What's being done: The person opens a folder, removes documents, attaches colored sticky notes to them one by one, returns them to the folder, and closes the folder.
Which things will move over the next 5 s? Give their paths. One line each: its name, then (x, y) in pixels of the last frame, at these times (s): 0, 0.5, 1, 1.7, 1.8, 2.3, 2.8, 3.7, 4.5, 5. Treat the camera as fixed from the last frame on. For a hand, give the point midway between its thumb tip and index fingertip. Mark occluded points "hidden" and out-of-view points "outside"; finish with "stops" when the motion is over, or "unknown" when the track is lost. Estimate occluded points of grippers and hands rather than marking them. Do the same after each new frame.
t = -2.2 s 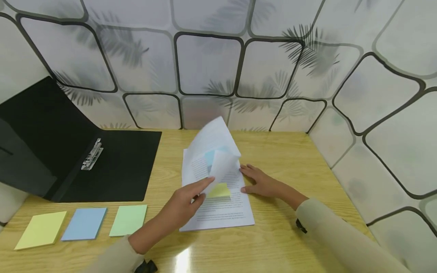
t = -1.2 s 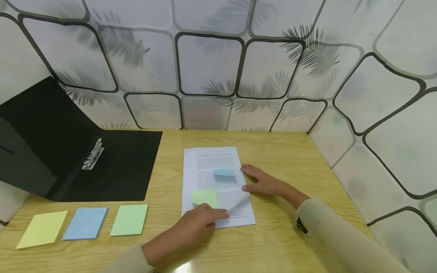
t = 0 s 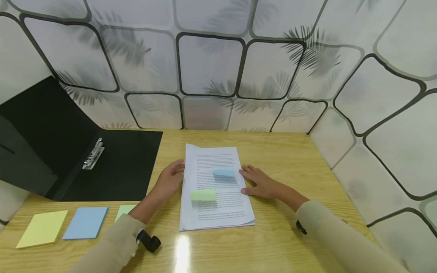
printed paper stack with sticky notes: (216, 186) (218, 186) (219, 183) (217, 180) (218, 180) (225, 174) (228, 177) (230, 178) (237, 174) (241, 174)
black clip folder: (84, 155) (84, 155) (84, 155) (84, 155) (84, 155) (84, 155) (84, 155) (93, 155) (165, 163) (186, 176)
left hand: (183, 166) (187, 169) (187, 168) (182, 168) (182, 167) (125, 161) (29, 175) (53, 172) (140, 183) (160, 201)
right hand: (240, 179) (239, 180) (241, 173) (244, 170) (244, 169) (252, 166) (254, 168) (256, 168) (263, 167) (266, 168)

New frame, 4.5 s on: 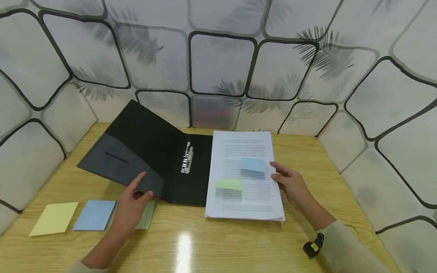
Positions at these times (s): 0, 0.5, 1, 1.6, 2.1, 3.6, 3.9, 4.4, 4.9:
printed paper stack with sticky notes: (244, 174) (248, 175) (243, 178) (241, 185) stops
black clip folder: (174, 161) (194, 174) (198, 178) stops
left hand: (149, 180) (168, 197) (172, 203) (173, 203) (173, 203) (197, 175) (203, 165) (204, 157) (209, 154)
right hand: (271, 167) (274, 169) (268, 171) (266, 177) (265, 178) (262, 181) (263, 182) (261, 179) (261, 179)

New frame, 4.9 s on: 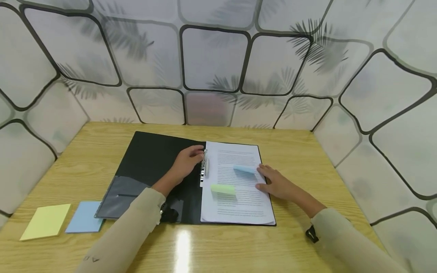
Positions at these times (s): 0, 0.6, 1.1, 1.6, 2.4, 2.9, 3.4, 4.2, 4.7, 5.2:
black clip folder: (193, 178) (192, 179) (193, 179) (193, 180) (192, 180) (192, 179) (191, 177) (219, 159) (234, 166) (240, 177)
left hand: (204, 152) (204, 167) (205, 172) (204, 173) (144, 205) (135, 208) (150, 197) (216, 200) (227, 203) (239, 216)

